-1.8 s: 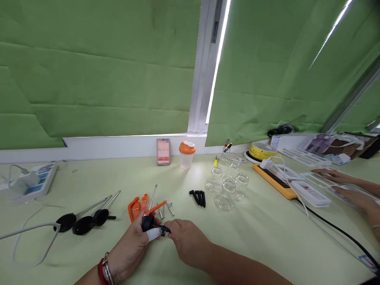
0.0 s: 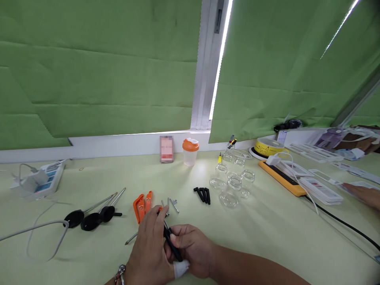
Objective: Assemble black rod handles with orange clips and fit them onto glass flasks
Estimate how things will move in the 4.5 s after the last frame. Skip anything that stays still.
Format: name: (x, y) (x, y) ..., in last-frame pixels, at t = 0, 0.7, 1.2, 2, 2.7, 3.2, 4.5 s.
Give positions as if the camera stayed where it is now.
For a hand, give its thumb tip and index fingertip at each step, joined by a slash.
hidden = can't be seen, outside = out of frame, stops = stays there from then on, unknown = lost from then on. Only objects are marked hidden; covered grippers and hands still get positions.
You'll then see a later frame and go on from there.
black rod handle with orange clip attached: (166, 231) (171, 239) (163, 240) (167, 252) (169, 253) (169, 254) (169, 258)
left hand: (177, 253)/(167, 207) (177, 261)/(175, 213) (173, 258)/(174, 216) (168, 229)/(179, 227) (170, 230)/(180, 228) (172, 234)/(182, 233) (175, 238)/(184, 232)
right hand: (170, 237)/(166, 246) (162, 240)/(165, 252) (172, 227)/(175, 246) (182, 206)/(179, 206) (184, 206)/(182, 208) (174, 244)/(172, 239) (173, 258)/(173, 244)

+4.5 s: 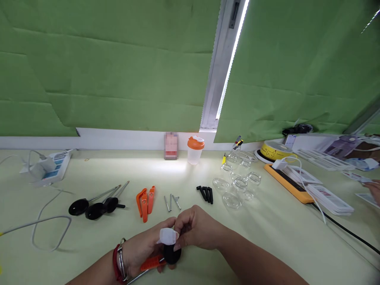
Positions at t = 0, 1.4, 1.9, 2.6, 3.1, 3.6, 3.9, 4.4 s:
right hand: (176, 254)/(175, 241) (179, 254)/(175, 238) (177, 252)/(174, 239) (175, 255)/(176, 242) (179, 254)/(174, 241) (176, 261)/(174, 241) stops

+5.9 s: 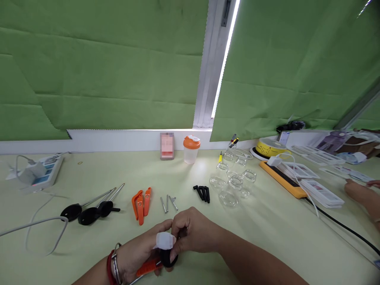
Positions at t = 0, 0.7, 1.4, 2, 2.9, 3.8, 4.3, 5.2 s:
left hand: (175, 242)/(182, 232) (176, 239)/(183, 231) (175, 237)/(182, 234) (175, 235)/(181, 233) (173, 235)/(179, 234) (174, 234)/(180, 234) (173, 234)/(178, 236) (174, 234)/(178, 239)
right hand: (169, 267)/(171, 250) (166, 273)/(168, 253) (174, 265)/(174, 245) (175, 254)/(174, 244) (173, 255)/(175, 241) (173, 254)/(175, 241) (173, 255)/(175, 240) (172, 255)/(171, 240)

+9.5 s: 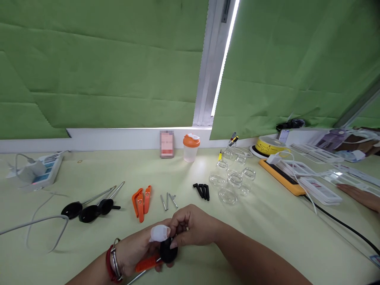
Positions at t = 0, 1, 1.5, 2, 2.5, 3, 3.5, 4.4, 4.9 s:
black rod handle with orange clip attached: (168, 250) (163, 220) (161, 208) (156, 206) (169, 176) stops
black rod handle: (106, 206) (106, 206) (106, 206) (106, 206) (107, 205) (109, 204) (111, 203) (123, 195) (130, 194)
orange clip: (147, 199) (147, 199) (147, 199) (147, 199) (147, 199) (147, 199) (147, 199) (147, 199) (138, 204)
right hand: (172, 253)/(170, 240) (179, 210)/(161, 215) (171, 226)/(168, 219) (173, 213)/(173, 210) (181, 180)/(181, 183) (180, 182)/(181, 183) (190, 192)/(188, 192) (149, 203)/(151, 200) (139, 198)/(145, 201)

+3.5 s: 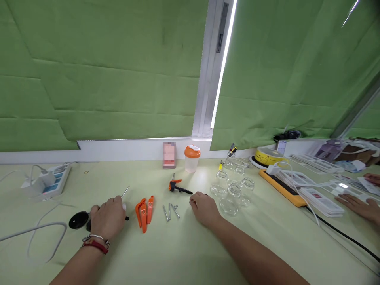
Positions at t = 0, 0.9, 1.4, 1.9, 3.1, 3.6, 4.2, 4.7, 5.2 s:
black rod handle: (116, 211) (130, 203) (136, 202) (136, 202) hidden (167, 221) (171, 229) (164, 224) (154, 213)
orange clip: (150, 208) (150, 208) (148, 207) (155, 202) (195, 206) (189, 213) (180, 222) (178, 215) (166, 203)
left hand: (123, 205)/(123, 204) (138, 199)/(134, 193) (141, 202)/(141, 194) (139, 201)/(139, 192) unknown
right hand: (192, 202)/(190, 202) (152, 212)/(154, 209) (143, 207)/(149, 211) (152, 200)/(156, 205) (194, 218)/(194, 215) (189, 219)/(189, 219) (184, 225)/(185, 228) (184, 225)/(182, 221) (178, 216)/(180, 217)

